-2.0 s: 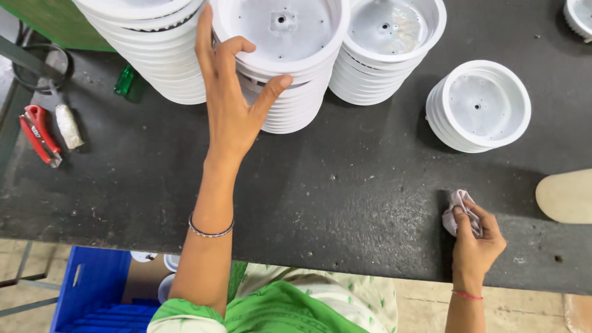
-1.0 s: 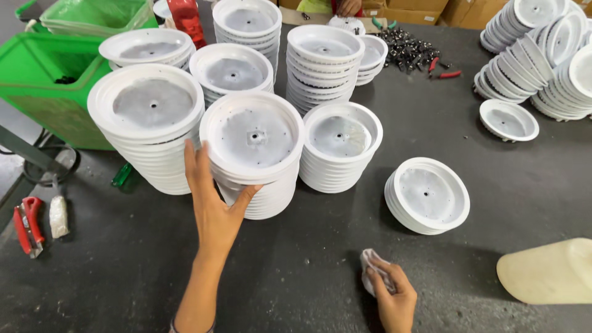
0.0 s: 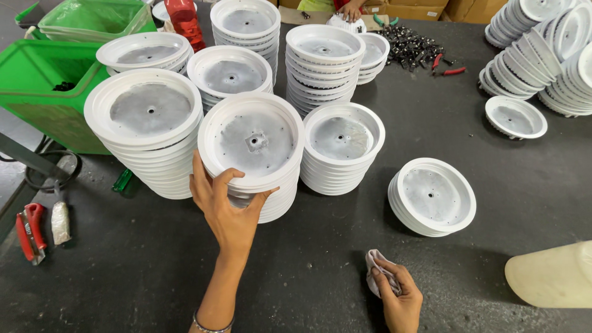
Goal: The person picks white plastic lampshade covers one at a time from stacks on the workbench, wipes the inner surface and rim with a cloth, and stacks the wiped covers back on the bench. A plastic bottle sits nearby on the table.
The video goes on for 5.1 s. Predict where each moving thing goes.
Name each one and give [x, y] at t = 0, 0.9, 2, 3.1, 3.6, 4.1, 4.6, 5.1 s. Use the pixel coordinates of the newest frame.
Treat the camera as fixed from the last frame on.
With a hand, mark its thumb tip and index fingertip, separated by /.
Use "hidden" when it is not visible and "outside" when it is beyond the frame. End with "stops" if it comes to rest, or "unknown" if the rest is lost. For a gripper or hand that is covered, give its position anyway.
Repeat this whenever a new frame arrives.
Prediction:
crumpled grey cloth: [379, 272] [381, 273] [311, 229] [321, 237] [323, 245] stops
tall stack of white covers: [323, 65] [323, 65] [323, 65] [323, 65] [323, 65] [317, 73] [321, 78] [381, 100]
short stack of white covers: [431, 198] [431, 198] [431, 200] [475, 206] stops
white plastic lampshade cover: [436, 194] [436, 194] [434, 196] [479, 203] stops
left hand: [274, 188]/[239, 174] [285, 233]/[261, 217] [306, 211]/[317, 208] [329, 219]/[336, 223] [335, 230]/[342, 236] [334, 229]/[341, 236] [332, 233]/[338, 235] [336, 234]/[342, 236]
right hand: [376, 272]/[377, 261] [378, 272]/[380, 260] [360, 198]/[384, 178] [378, 163]/[371, 162] [357, 118]/[354, 121] [342, 121]/[340, 125] [344, 125]/[342, 128] [393, 153]/[388, 153]

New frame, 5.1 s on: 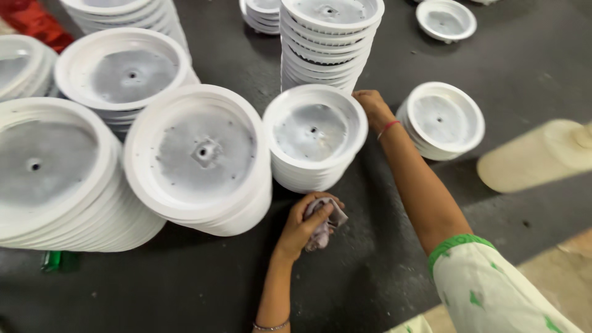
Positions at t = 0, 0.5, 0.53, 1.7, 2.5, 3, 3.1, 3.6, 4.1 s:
crumpled grey cloth: [324, 222] [326, 216] [327, 216] [321, 213] [319, 209] [314, 207] [310, 205] [312, 221] [233, 273]
medium stack of white covers: [314, 138] [314, 138] [314, 138] [284, 93] [227, 47] [226, 45] [229, 48] [281, 94] [354, 176]
tall stack of white covers: [328, 42] [369, 49] stops
left hand: [331, 206]/[336, 204] [332, 202]/[336, 193] [333, 202]/[337, 192] [327, 197]/[332, 201] [323, 191]/[326, 192] [316, 189]/[319, 190] [310, 186]/[315, 187] [321, 204]/[327, 208] [244, 254]/[229, 246]
right hand: [348, 95]/[342, 97] [372, 106]/[367, 106] [372, 105]/[368, 106] [308, 137]/[305, 130] [263, 93]/[264, 92] [264, 86]/[266, 87] [269, 87]/[268, 90] [303, 133]/[303, 136] [370, 192]/[365, 189]

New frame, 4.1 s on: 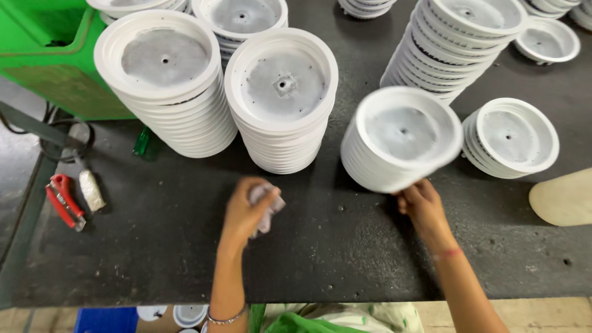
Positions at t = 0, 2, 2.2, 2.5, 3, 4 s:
crumpled grey cloth: [265, 207] [321, 63] [318, 81] [264, 156] [214, 161] [218, 179]
tall stack of white covers: [281, 100] outside [318, 32] stops
medium stack of white covers: [401, 139] hidden [437, 183] [439, 178] [442, 178] [382, 168]
left hand: [280, 194]/[268, 186] [327, 58]/[283, 46] [330, 79]/[291, 60] [269, 142]/[245, 140] [226, 144]/[156, 136] [225, 160]/[184, 151]

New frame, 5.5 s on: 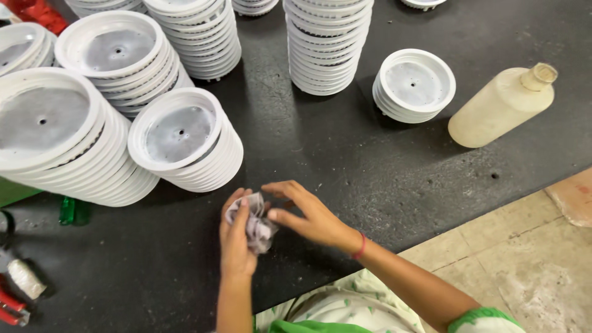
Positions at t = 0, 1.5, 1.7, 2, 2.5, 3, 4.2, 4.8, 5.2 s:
crumpled grey cloth: [254, 222] [343, 105] [344, 106] [343, 111] [332, 123] [333, 124] [338, 135] [323, 202] [310, 201]
tall stack of white covers: [327, 42] [340, 17] [339, 17] [331, 22] [298, 47] [294, 85] stops
left hand: [243, 202]/[243, 190] [285, 24]/[296, 23] [285, 31]/[294, 33] [275, 53]/[280, 55] [255, 88]/[260, 85] [224, 135]/[200, 114] [263, 168]/[250, 148] [319, 204]/[313, 192] [307, 202]/[294, 193]
right hand: [273, 217]/[267, 187] [353, 105]/[348, 82] [354, 105]/[350, 81] [349, 105]/[344, 85] [339, 118]/[327, 100] [338, 117]/[328, 109] [352, 137]/[338, 127] [335, 201]/[327, 189] [331, 203]/[322, 181]

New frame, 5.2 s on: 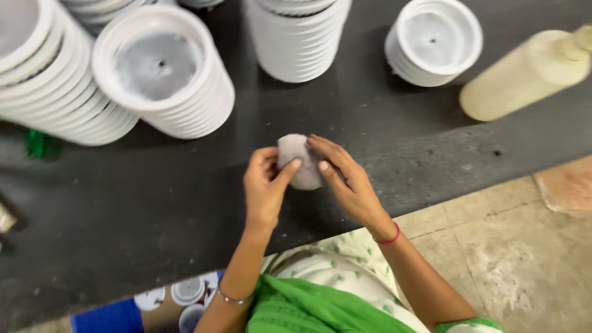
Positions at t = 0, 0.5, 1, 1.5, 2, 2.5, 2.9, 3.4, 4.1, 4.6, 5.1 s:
crumpled grey cloth: [300, 161] [299, 169] [301, 172] [331, 167] [367, 172] [393, 111] [413, 89] [403, 99] [370, 175] [584, 23] hidden
translucent plastic bottle: [525, 75] [525, 75] [525, 75] [525, 75] [525, 75] [525, 75] [525, 75] [525, 75] [525, 75] [525, 75] [509, 78]
tall stack of white covers: [297, 33] [297, 33] [297, 33] [297, 33] outside outside stops
short stack of white covers: [433, 43] [433, 43] [433, 43] [433, 43] [433, 43] [433, 43] [430, 43] [422, 57] [383, 114] stops
white plastic lampshade cover: [438, 37] [438, 37] [438, 37] [438, 37] [438, 37] [438, 37] [436, 37] [426, 53] [386, 109] stops
left hand: [296, 162]/[283, 151] [288, 166]/[288, 159] [282, 169]/[295, 162] [301, 142]/[300, 133] [283, 73]/[294, 80] [257, 77]/[260, 79] [248, 108]/[252, 106] [258, 106]/[262, 105] [253, 109]/[255, 107] [253, 109]/[255, 107] [257, 110]/[258, 108]
right hand: [322, 165]/[315, 142] [311, 175]/[305, 155] [315, 188]/[304, 173] [343, 175]/[335, 162] [374, 179]/[372, 166] [398, 106]/[399, 95] [418, 78]/[413, 75] [406, 87]/[401, 86] [382, 165]/[367, 162] [579, 38]/[582, 28] [575, 35]/[572, 41]

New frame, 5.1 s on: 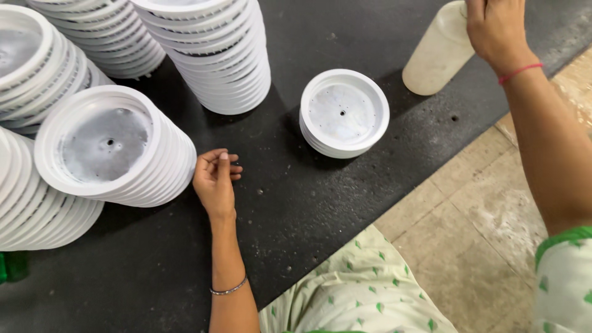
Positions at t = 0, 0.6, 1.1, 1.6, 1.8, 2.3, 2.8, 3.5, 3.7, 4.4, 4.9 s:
crumpled grey cloth: hidden hidden hidden hidden hidden hidden [477, 4] [413, 117] [413, 117] [424, 100] [445, 94]
translucent plastic bottle: [440, 50] [438, 54] [434, 58] [475, 2] [510, 40] [460, 31] [437, 50] [434, 56] stops
white plastic lampshade cover: [344, 109] [344, 109] [344, 109] [344, 109] [344, 109] [344, 109] [344, 109] [344, 109] [345, 109] [293, 148] [272, 186]
left hand: [224, 152]/[225, 150] [219, 157]/[218, 154] [216, 154]/[214, 152] [210, 138]/[210, 134] [218, 150]/[213, 146] [223, 151]/[221, 148] [232, 150]/[230, 147] [282, 127]/[272, 121] [304, 111]/[292, 104] [257, 129]/[252, 118] [222, 153]/[227, 155]
right hand: outside/[478, 5] [456, 5]/[471, 2] outside/[462, 14] [523, 34]/[510, 39] [503, 71]/[492, 89] outside outside/[477, 7] [438, 96]/[408, 104] [438, 98]/[409, 104] [448, 87]/[421, 98] [476, 73]/[437, 86]

